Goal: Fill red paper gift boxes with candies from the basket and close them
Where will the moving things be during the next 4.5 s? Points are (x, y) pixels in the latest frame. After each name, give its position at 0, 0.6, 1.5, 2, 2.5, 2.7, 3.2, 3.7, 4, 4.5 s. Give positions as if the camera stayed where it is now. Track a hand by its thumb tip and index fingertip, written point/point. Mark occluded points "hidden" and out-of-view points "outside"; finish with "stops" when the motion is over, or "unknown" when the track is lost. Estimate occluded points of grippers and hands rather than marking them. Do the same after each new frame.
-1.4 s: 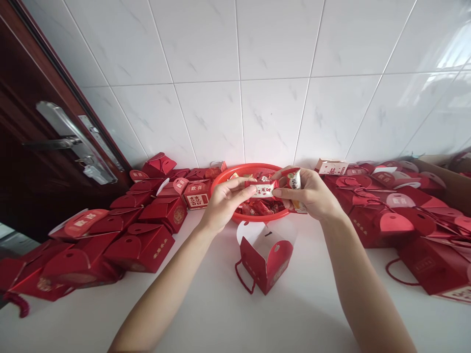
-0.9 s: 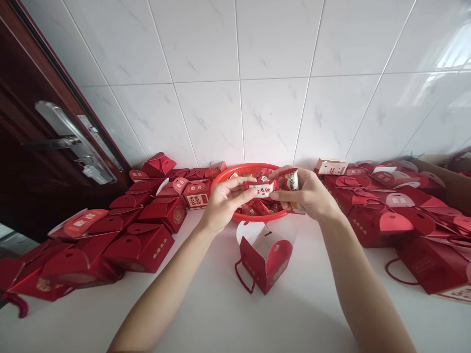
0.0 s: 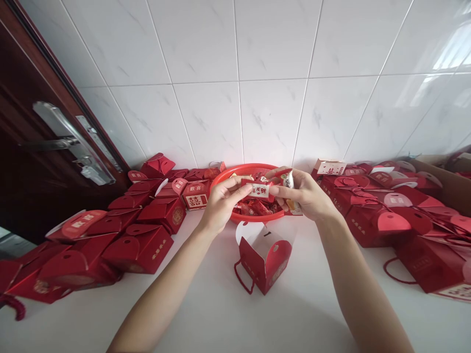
red paper gift box with cord handles: (264, 259) (264, 259) (264, 259) (264, 259) (264, 259) (264, 259) (263, 264) (264, 273) stops
red and white wrapped candy: (258, 190) (260, 203) (261, 202) (251, 199) (261, 249) (258, 254) (258, 254) hidden hidden hidden
yellow and white snack packet with red ends: (288, 187) (281, 178) (275, 176) (277, 182) (276, 192) (273, 198) (262, 243) (263, 266) hidden hidden
left hand: (253, 185)/(257, 182) (259, 191)/(264, 191) (259, 188)/(262, 189) (253, 187)/(255, 187) (266, 232)/(275, 224) (253, 231)/(248, 239) (239, 264)/(253, 238) (241, 269)/(251, 239) (241, 271)/(251, 242) (247, 269)/(257, 252)
right hand: (269, 187)/(270, 181) (283, 162)/(270, 163) (278, 164)/(276, 170) (278, 170)/(280, 168) (273, 177)/(279, 174) (271, 190)/(270, 185) (265, 245)/(256, 245) (273, 280)/(252, 266) (273, 276)/(259, 276) (273, 265)/(276, 271)

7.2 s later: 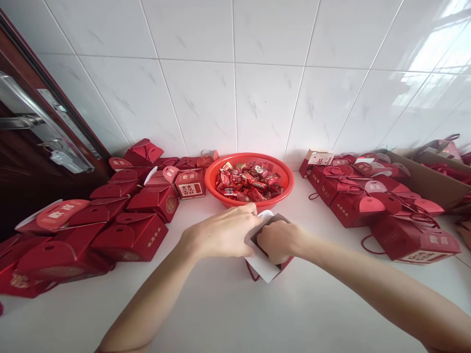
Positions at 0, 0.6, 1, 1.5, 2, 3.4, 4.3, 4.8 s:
red paper gift box with cord handles: (269, 253) (268, 243) (273, 242) (273, 242) (278, 242) (272, 239) (268, 240) (266, 242)
left hand: (252, 252)/(264, 234) (258, 244)/(247, 234) (265, 249)/(253, 230) (261, 235)/(270, 220) (276, 240)/(268, 240) (275, 243)/(279, 226) (261, 245)/(264, 244) (264, 244)/(268, 241)
right hand: (275, 254)/(271, 261) (279, 239)/(280, 238) (291, 225)/(290, 218) (288, 236)/(281, 221) (277, 241)/(280, 211) (285, 245)/(277, 210) (275, 264)/(266, 242) (275, 258)/(267, 245)

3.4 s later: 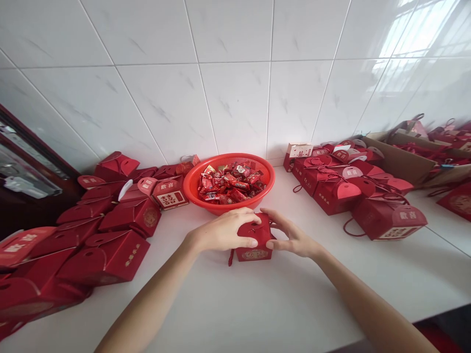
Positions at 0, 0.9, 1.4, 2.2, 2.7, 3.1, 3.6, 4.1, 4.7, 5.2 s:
left hand: (257, 243)/(262, 225) (242, 247)/(245, 246) (245, 246)/(249, 242) (248, 243)/(252, 237) (261, 240)/(251, 231) (250, 232)/(253, 232) (250, 232)/(250, 224) (252, 235)/(252, 220) (249, 234)/(252, 227) (250, 234)/(251, 230)
right hand: (266, 244)/(258, 209) (258, 263)/(248, 244) (258, 258)/(249, 246) (256, 254)/(249, 235) (261, 241)/(261, 212) (262, 234)/(258, 216) (269, 220)/(267, 219) (260, 231)/(257, 223) (255, 225)/(253, 228) (253, 230)/(252, 233)

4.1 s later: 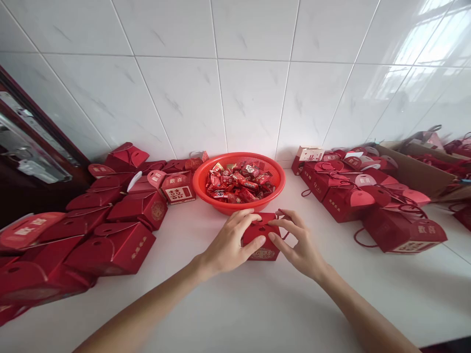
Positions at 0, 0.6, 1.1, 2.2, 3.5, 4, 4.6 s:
left hand: (263, 236)/(261, 221) (260, 236)/(263, 228) (261, 235)/(262, 231) (259, 230)/(264, 231) (262, 230)/(264, 236) (263, 227)/(264, 235) (264, 226)/(263, 234)
right hand: (270, 233)/(267, 224) (266, 226)/(263, 229) (264, 231)/(263, 235) (266, 229)/(265, 235) (267, 231)/(266, 236) stops

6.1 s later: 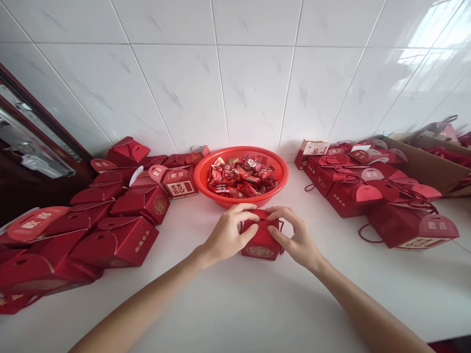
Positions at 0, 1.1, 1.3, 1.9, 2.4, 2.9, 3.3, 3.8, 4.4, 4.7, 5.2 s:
red paper gift box with cord handles: (261, 236) (259, 237) (260, 237) (260, 237) (260, 237) (262, 235) (262, 237) (270, 248) (284, 230) (300, 232) (288, 241)
left hand: (256, 224)/(261, 222) (259, 236)/(263, 221) (260, 237)/(263, 221) (260, 236)/(263, 220) (261, 235)/(264, 218) (249, 217)/(254, 208) (236, 232)/(244, 208) (240, 203)/(249, 191) (290, 202)/(287, 165) (286, 221)/(283, 202) (280, 231)/(276, 228)
right hand: (270, 226)/(267, 223) (266, 230)/(262, 221) (266, 231)/(261, 220) (266, 232)/(261, 218) (265, 232)/(260, 217) (283, 213)/(276, 208) (282, 227)/(275, 212) (294, 194)/(285, 185) (289, 180)/(281, 161) (290, 183)/(285, 167) (292, 214)/(279, 207)

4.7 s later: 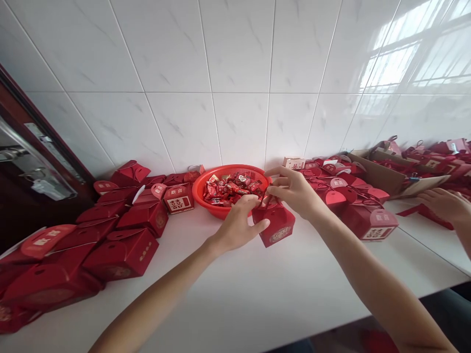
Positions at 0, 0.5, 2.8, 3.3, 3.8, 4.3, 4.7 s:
red paper gift box with cord handles: (274, 223) (271, 237) hidden hidden hidden hidden hidden
red paper gift box with cream label: (178, 198) (178, 198) (178, 198) (178, 199) (182, 224) (259, 231) (258, 232)
left hand: (268, 220)/(266, 206) (266, 232)/(264, 230) (248, 245)/(254, 246) (188, 187)/(184, 181) (186, 223)/(186, 221) (242, 233)/(247, 245) (254, 244)/(257, 242)
right hand: (267, 190)/(263, 179) (274, 216)/(264, 211) (324, 185)/(317, 182) (251, 260)/(245, 266) (252, 249)/(247, 247) (261, 227)/(261, 214) (267, 214)/(261, 219)

